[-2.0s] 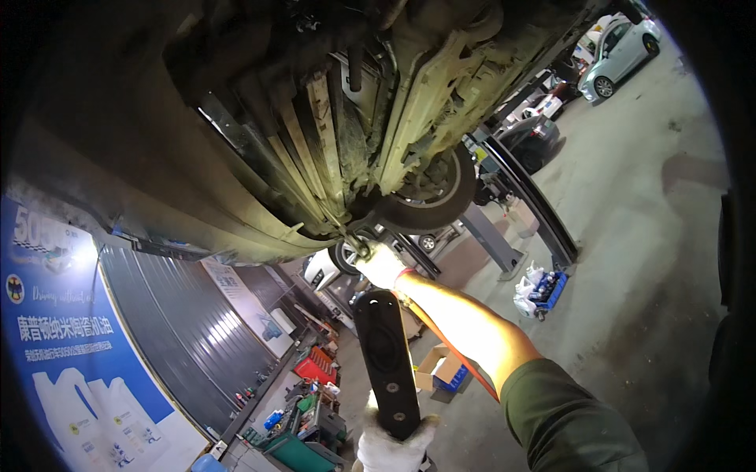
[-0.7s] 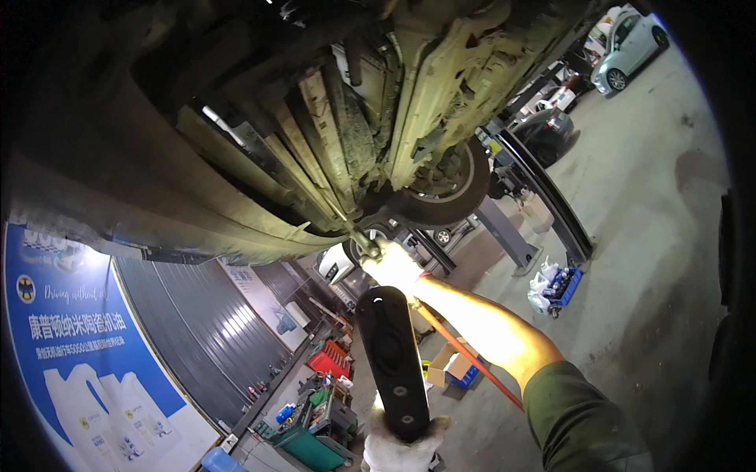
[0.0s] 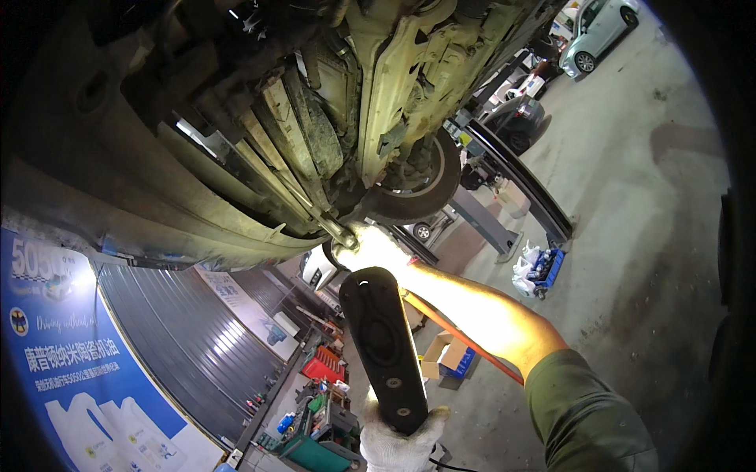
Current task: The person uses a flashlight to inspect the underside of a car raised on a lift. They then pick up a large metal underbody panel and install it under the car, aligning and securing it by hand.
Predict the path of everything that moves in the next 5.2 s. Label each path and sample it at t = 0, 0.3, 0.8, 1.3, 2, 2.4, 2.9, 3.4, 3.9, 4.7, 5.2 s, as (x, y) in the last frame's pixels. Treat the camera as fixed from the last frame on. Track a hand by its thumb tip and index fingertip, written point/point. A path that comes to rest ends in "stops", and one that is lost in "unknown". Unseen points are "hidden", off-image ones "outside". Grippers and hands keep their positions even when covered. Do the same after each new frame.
black handheld work light: (384, 348) (383, 350) (387, 353) (386, 356) (376, 359) (362, 368) (375, 345) (385, 332) (385, 334) (366, 328) (371, 325)
air blow gun with red hose: (343, 235) (338, 231) (340, 231) (328, 229) (331, 227) (349, 247) (356, 251) (355, 246) (341, 229) (304, 184) (305, 184)
left hand: (439, 410)/(409, 399) (443, 412)/(412, 398) (447, 415)/(417, 400) (446, 419)/(412, 402) (444, 418)/(397, 395) (432, 426)/(379, 399) (438, 397)/(409, 387) (449, 382)/(404, 369) (451, 378)/(396, 373) (437, 383)/(401, 380) (440, 383)/(402, 376)
right hand: (336, 250)/(347, 245) (336, 249)/(344, 243) (325, 245)/(337, 244) (314, 245)/(320, 230) (319, 241)/(331, 238) (345, 264)/(348, 258) (361, 265)/(365, 267) (359, 261)/(364, 262) (344, 243)/(346, 242) (306, 193)/(312, 201) (308, 201)/(307, 196)

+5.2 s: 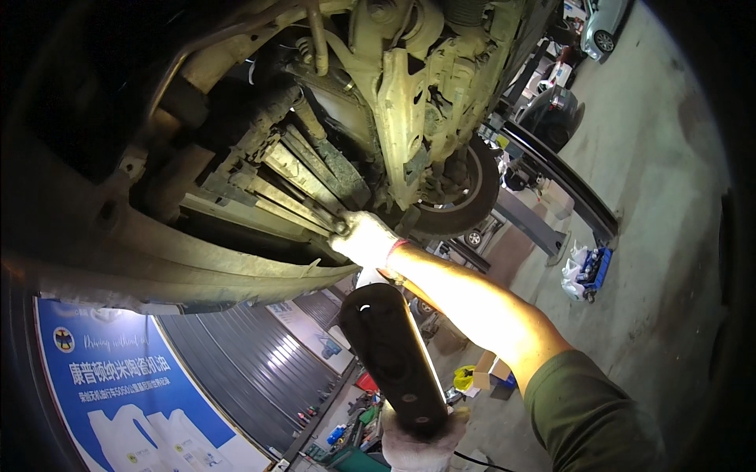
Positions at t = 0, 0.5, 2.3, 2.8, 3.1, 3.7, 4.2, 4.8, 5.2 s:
black handheld work light: (393, 359) (408, 369) (439, 379) (397, 390) (411, 387) (423, 386) (428, 375) (439, 368) (443, 361)
air blow gun with red hose: (333, 223) (369, 251) (382, 277) (372, 277) (370, 281) (403, 269) (384, 252) (386, 248) (393, 249)
left hand: (456, 413)/(421, 405) (464, 416)/(434, 409) (481, 421)/(444, 421) (452, 427)/(424, 417) (464, 425)/(434, 423) (477, 431)/(439, 423) (478, 419)/(437, 414) (482, 412)/(446, 407) (475, 409)/(440, 405)
right hand: (336, 239)/(336, 234) (373, 264)/(377, 262) (391, 289)/(398, 286) (375, 287)/(386, 285) (373, 290)/(386, 285) (400, 288)/(407, 292) (384, 271)/(386, 278) (388, 273)/(382, 279) (398, 269)/(395, 277)

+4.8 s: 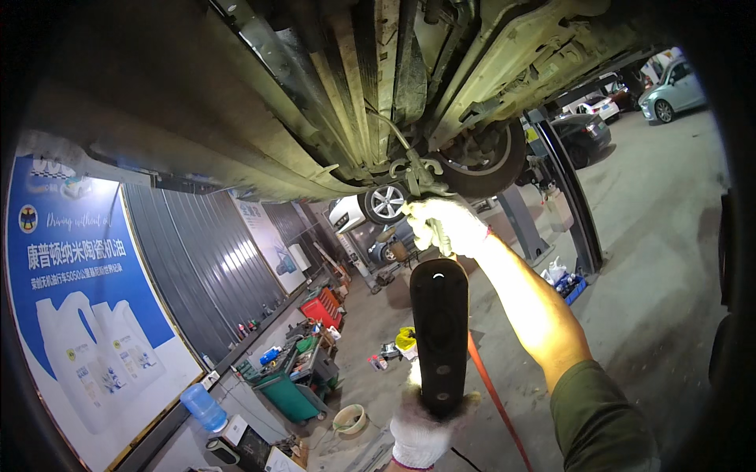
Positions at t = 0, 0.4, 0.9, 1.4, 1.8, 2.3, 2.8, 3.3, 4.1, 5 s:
black handheld work light: (441, 336) (450, 330) (441, 330) (438, 332) (431, 334) (436, 325) (407, 322) (434, 300) (433, 300) (467, 307)
air blow gun with red hose: (423, 179) (430, 184) (442, 176) (437, 172) (424, 172) (411, 183) (395, 193) (398, 197) (391, 193) (377, 134)
left hand: (474, 400)/(435, 382) (470, 395)/(430, 379) (460, 406)/(432, 375) (468, 406)/(422, 369) (463, 410)/(414, 373) (468, 395)/(426, 376) (456, 370)/(421, 377) (481, 347)/(446, 352) (482, 346)/(452, 353) (528, 383)/(496, 375)
right hand: (416, 209)/(404, 213) (427, 208)/(419, 216) (440, 198)/(433, 205) (439, 194)/(436, 202) (425, 191)/(424, 199) (407, 201)/(404, 207) (392, 208)/(393, 213) (397, 213)/(397, 220) (386, 209)/(387, 216) (365, 172)/(361, 170)

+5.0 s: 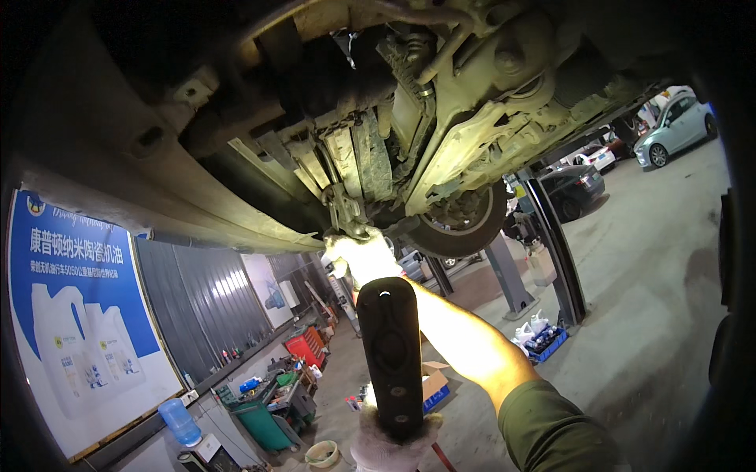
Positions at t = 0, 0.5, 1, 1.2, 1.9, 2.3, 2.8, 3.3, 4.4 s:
black handheld work light: (392, 356) (381, 396) (379, 427) (378, 414) (390, 330) (389, 321) (369, 311) (402, 298) (390, 320)
air blow gun with red hose: (345, 216) (340, 220) (342, 232) (377, 267) (422, 219) (420, 225) (412, 204) (413, 199) (374, 246)
left hand: (437, 419)/(412, 409) outside/(398, 439) outside/(380, 462) outside/(381, 452) (428, 380)/(411, 372) (430, 374)/(399, 352) (412, 355)/(377, 344) (427, 351)/(389, 346) (418, 373)/(386, 365)
right hand: (332, 246)/(330, 243) (320, 248)/(318, 248) (326, 259)/(340, 260) (369, 290)/(377, 290) (414, 239)/(416, 250) (415, 237)/(418, 246) (413, 214)/(408, 224) (416, 208)/(409, 215) (387, 279)/(394, 274)

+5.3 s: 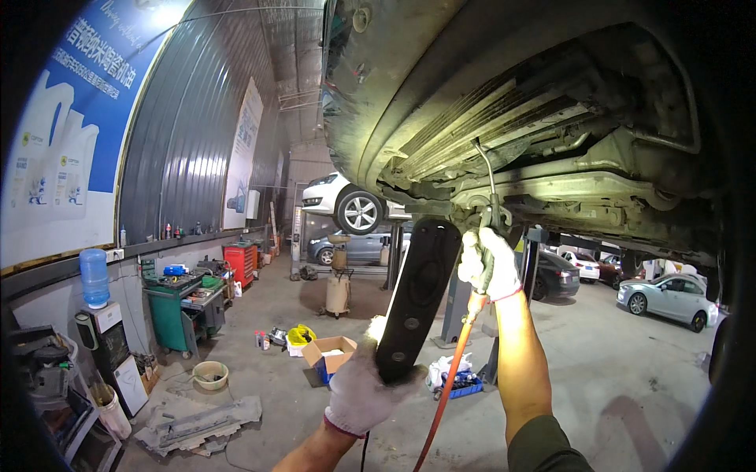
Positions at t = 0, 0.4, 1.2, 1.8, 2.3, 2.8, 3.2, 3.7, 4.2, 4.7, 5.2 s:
black handheld work light: (418, 299) (417, 288) (387, 275) (498, 171) (473, 177) (504, 176) (416, 210) (410, 233) (405, 250) (417, 255) (392, 265)
air blow gun with red hose: (493, 222) (490, 225) (497, 227) (523, 217) (520, 214) (522, 234) (511, 215) (486, 194) (482, 206) (513, 203) (515, 210)
left hand: (427, 370)/(390, 337) (426, 361)/(390, 335) (396, 339)/(373, 299) (458, 215)/(449, 176) (449, 207)/(440, 168) (463, 207)/(452, 171) (426, 250)/(412, 236) (417, 279)/(406, 259) (406, 297)/(399, 276) (413, 305)/(407, 280) (395, 315)/(387, 290)
right hand: (487, 228)/(471, 239) (485, 233)/(472, 245) (482, 238)/(477, 245) (511, 232)/(500, 243) (509, 229)/(500, 244) (510, 250)/(503, 261) (487, 234)/(500, 257) (468, 214)/(478, 237) (468, 221)/(479, 245) (491, 228)/(502, 248) (491, 223)/(497, 243)

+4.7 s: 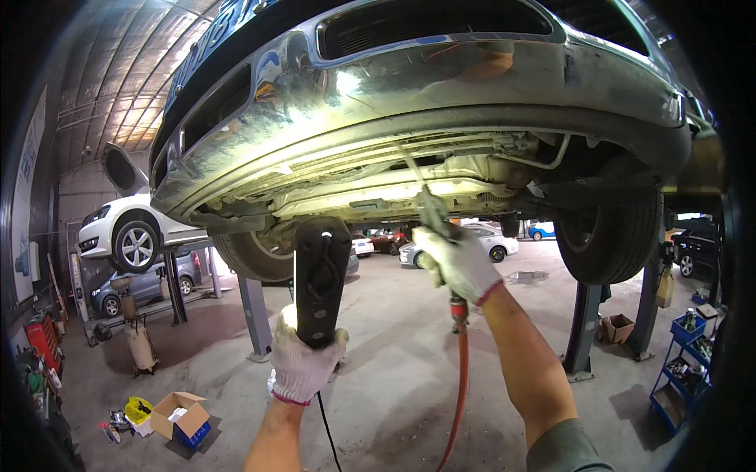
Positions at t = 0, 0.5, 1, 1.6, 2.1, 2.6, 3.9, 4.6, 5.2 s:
black handheld work light: (320, 281) (293, 300) (246, 332) (246, 326) (262, 329) (261, 322) (270, 311) (277, 307) (271, 301)
air blow gun with red hose: (433, 215) (434, 220) (310, 230) (249, 234) (253, 243) (246, 248) (239, 237) (258, 240) (262, 230)
left hand: (341, 331)/(318, 311) (325, 350)/(300, 329) (274, 373)/(247, 358) (267, 364)/(239, 350) (275, 366)/(248, 348) (282, 359)/(262, 345) (287, 348)/(267, 332) (295, 343)/(272, 329) (288, 341)/(269, 325)
right hand: (418, 238)/(425, 252) (415, 234)/(414, 249) (294, 244)/(298, 254) (240, 243)/(249, 252) (243, 257)/(248, 266) (241, 258)/(243, 266) (238, 247)/(239, 255) (251, 251)/(247, 256) (252, 242)/(248, 251)

